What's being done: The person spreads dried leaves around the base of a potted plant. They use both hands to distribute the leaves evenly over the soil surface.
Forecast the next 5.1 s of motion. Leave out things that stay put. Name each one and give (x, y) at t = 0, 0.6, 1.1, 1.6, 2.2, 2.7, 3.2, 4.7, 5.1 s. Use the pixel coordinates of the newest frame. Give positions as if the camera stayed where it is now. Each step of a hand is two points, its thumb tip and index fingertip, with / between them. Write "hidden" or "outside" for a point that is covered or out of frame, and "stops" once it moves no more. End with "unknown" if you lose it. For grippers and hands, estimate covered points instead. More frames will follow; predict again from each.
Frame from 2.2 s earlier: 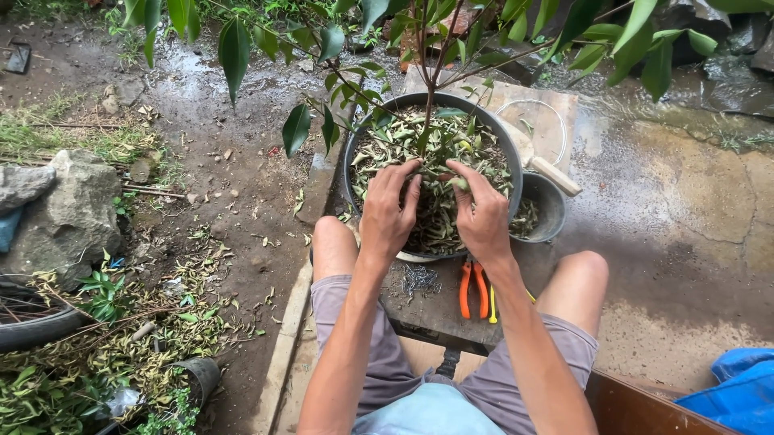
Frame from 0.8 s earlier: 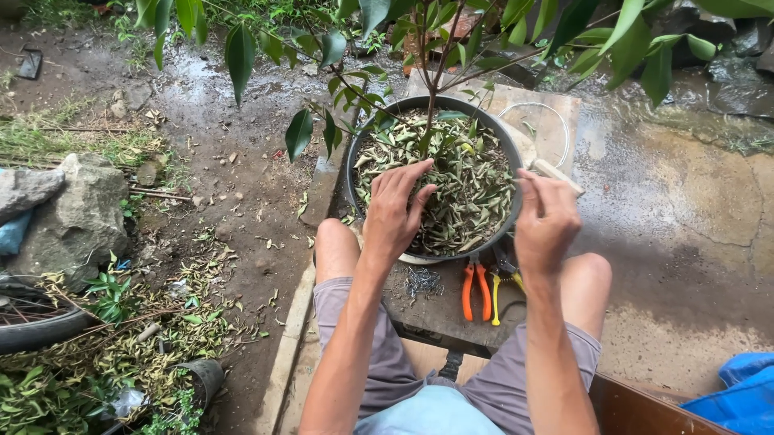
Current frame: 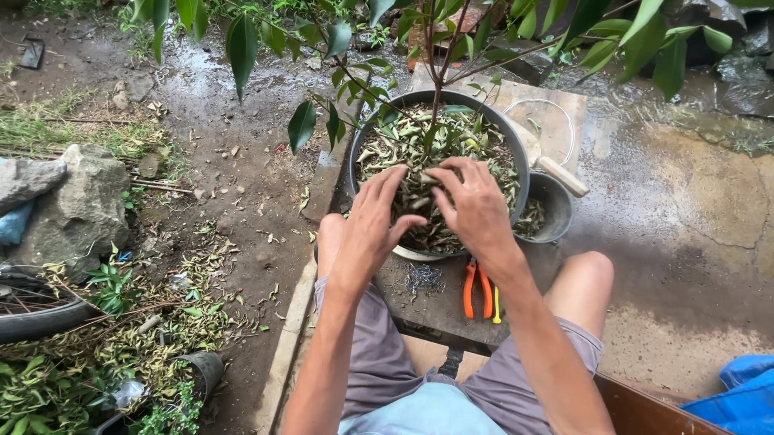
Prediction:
pile of dried leaves: (429, 187) (442, 186) (443, 186) (448, 184) (448, 182) (451, 180) (455, 188) (440, 186) (439, 187)
left hand: (427, 222)/(405, 168) (442, 185)/(436, 162) (431, 185)/(434, 173) (448, 198)/(443, 177) (454, 203)/(450, 174) (448, 195)/(445, 191) (447, 197)/(444, 192) (425, 191)/(432, 167) (420, 186)/(428, 165)
right hand: (436, 189)/(432, 173) (445, 209)/(448, 159) (458, 185)/(451, 168) (467, 182)/(464, 169) (460, 188)/(463, 167) (489, 178)/(496, 160) (580, 205)/(584, 191) (437, 196)/(453, 159) (450, 192)/(448, 182)

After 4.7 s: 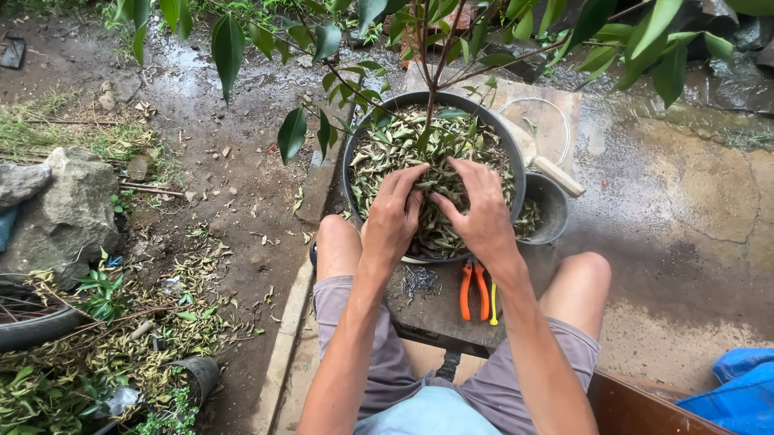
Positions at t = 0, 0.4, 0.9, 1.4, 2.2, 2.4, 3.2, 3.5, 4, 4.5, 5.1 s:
pile of dried leaves: (435, 185) (434, 187) (437, 188) (443, 188) (426, 180) (421, 187) (433, 191) (430, 187) (433, 193) (419, 188) (435, 188)
left hand: (420, 190)/(427, 166) (415, 185)/(422, 164) (418, 186)/(428, 170) (416, 190)/(433, 165) (383, 175)/(386, 154) (396, 168)/(383, 156) (412, 181)/(422, 176) (416, 187)/(431, 178) (405, 187)/(427, 174) (410, 240)/(391, 172) (435, 186)/(433, 166)
right hand: (433, 196)/(448, 158) (445, 192)/(444, 182) (464, 182)/(457, 179) (529, 193)/(525, 181) (407, 213)/(402, 183) (427, 185)/(425, 166) (453, 193)/(456, 148) (440, 237)/(434, 177) (455, 210)/(461, 153) (432, 203)/(428, 167) (444, 182)/(442, 162)

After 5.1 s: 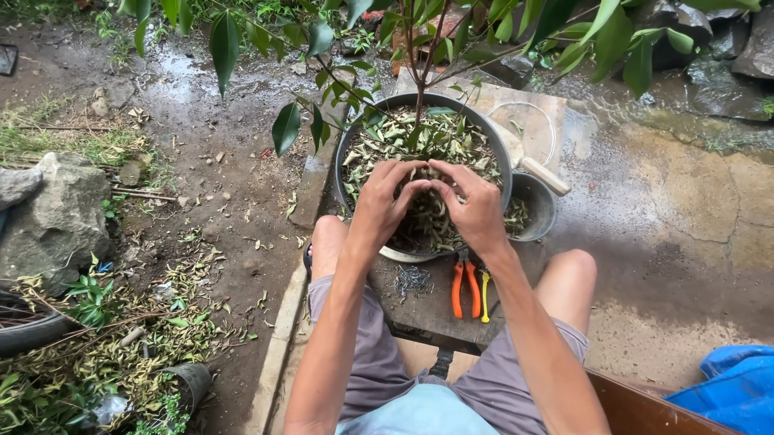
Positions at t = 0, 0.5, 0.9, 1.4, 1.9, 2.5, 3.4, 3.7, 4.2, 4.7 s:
left hand: (424, 185)/(423, 166) (416, 177)/(421, 170) (421, 182)/(422, 169) (418, 177)/(419, 169) (421, 178)/(422, 167) (414, 178)/(419, 172) (398, 164)/(398, 163) (407, 169)/(406, 163) (396, 174)/(408, 157) (423, 203)/(385, 164)
right hand: (434, 181)/(431, 162) (444, 179)/(438, 165) (433, 186)/(433, 174) (446, 174)/(444, 168) (443, 175)/(438, 169) (448, 176)/(443, 164) (439, 142)/(440, 129) (455, 170)/(453, 161) (409, 239)/(416, 175) (446, 181)/(445, 146)

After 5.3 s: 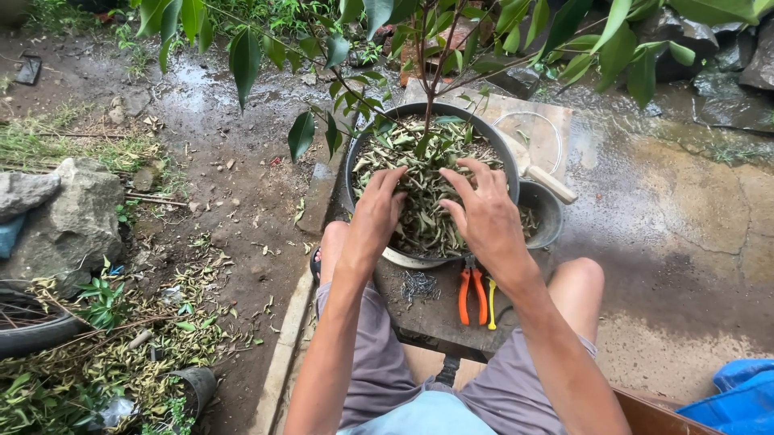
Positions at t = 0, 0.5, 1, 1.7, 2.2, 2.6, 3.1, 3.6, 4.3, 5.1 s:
pile of dried leaves: (427, 191) (423, 190) (431, 190) (433, 189) (433, 189) (434, 190) (442, 195) (433, 196) (433, 194) (422, 193)
left hand: (405, 195)/(408, 168) (395, 183)/(407, 169) (410, 181)/(414, 173) (431, 196)/(433, 185) (426, 190)/(427, 182) (426, 190)/(428, 182) (425, 193)/(429, 182) (415, 189)/(420, 175) (419, 203)/(413, 169) (424, 226)/(405, 168)
right hand: (445, 198)/(444, 171) (433, 188)/(438, 187) (450, 183)/(454, 184) (439, 190)/(442, 189) (438, 191)/(440, 188) (443, 193)/(447, 192) (550, 215)/(559, 215) (446, 248)/(448, 197) (451, 219)/(464, 177) (439, 204)/(435, 176)

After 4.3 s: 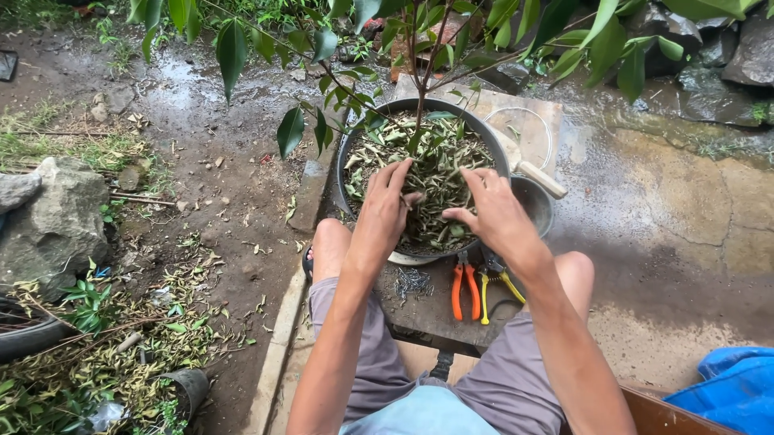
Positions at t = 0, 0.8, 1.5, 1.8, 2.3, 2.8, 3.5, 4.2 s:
left hand: (416, 197)/(409, 162) (421, 220)/(401, 162) (432, 211)/(416, 166) (399, 195)/(394, 161) (428, 193)/(429, 170) (400, 171)/(411, 159) (414, 176)/(420, 174) (422, 189)/(426, 181)
right hand: (447, 212)/(460, 170) (435, 197)/(431, 169) (431, 227)/(423, 176) (425, 194)/(427, 160) (452, 207)/(444, 192) (414, 200)/(414, 185) (429, 189)/(430, 181) (435, 183)/(437, 185)

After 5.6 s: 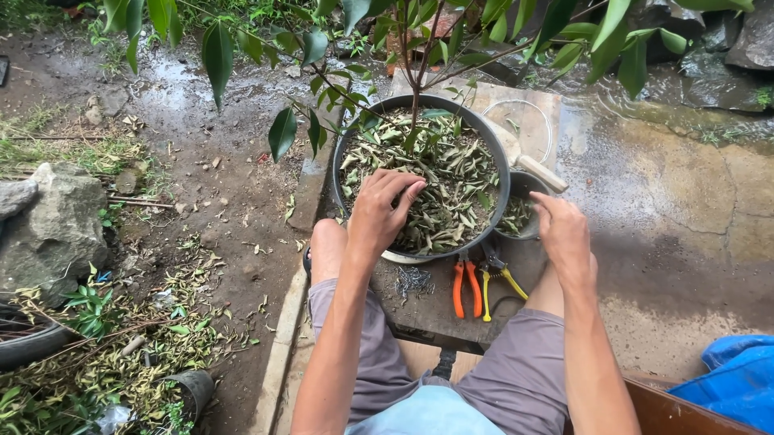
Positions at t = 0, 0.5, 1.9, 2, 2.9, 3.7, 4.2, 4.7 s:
pile of dried leaves: (433, 186) (425, 183) (409, 182) (411, 182) (419, 180) (420, 180) (423, 179) (425, 185)
left hand: (419, 187)/(421, 184) (390, 170)/(402, 157) (390, 170)/(396, 164) (389, 169)/(395, 164) (394, 169)/(400, 170) (397, 170)/(401, 167) (414, 178)/(414, 165) (409, 178)/(410, 162)
right hand: (534, 208)/(529, 198) (460, 210)/(466, 181) (410, 208)/(409, 175) (418, 192)/(419, 167) (449, 153)/(437, 147) (453, 156)/(448, 146) (439, 168)/(438, 162) (453, 174)/(443, 171)

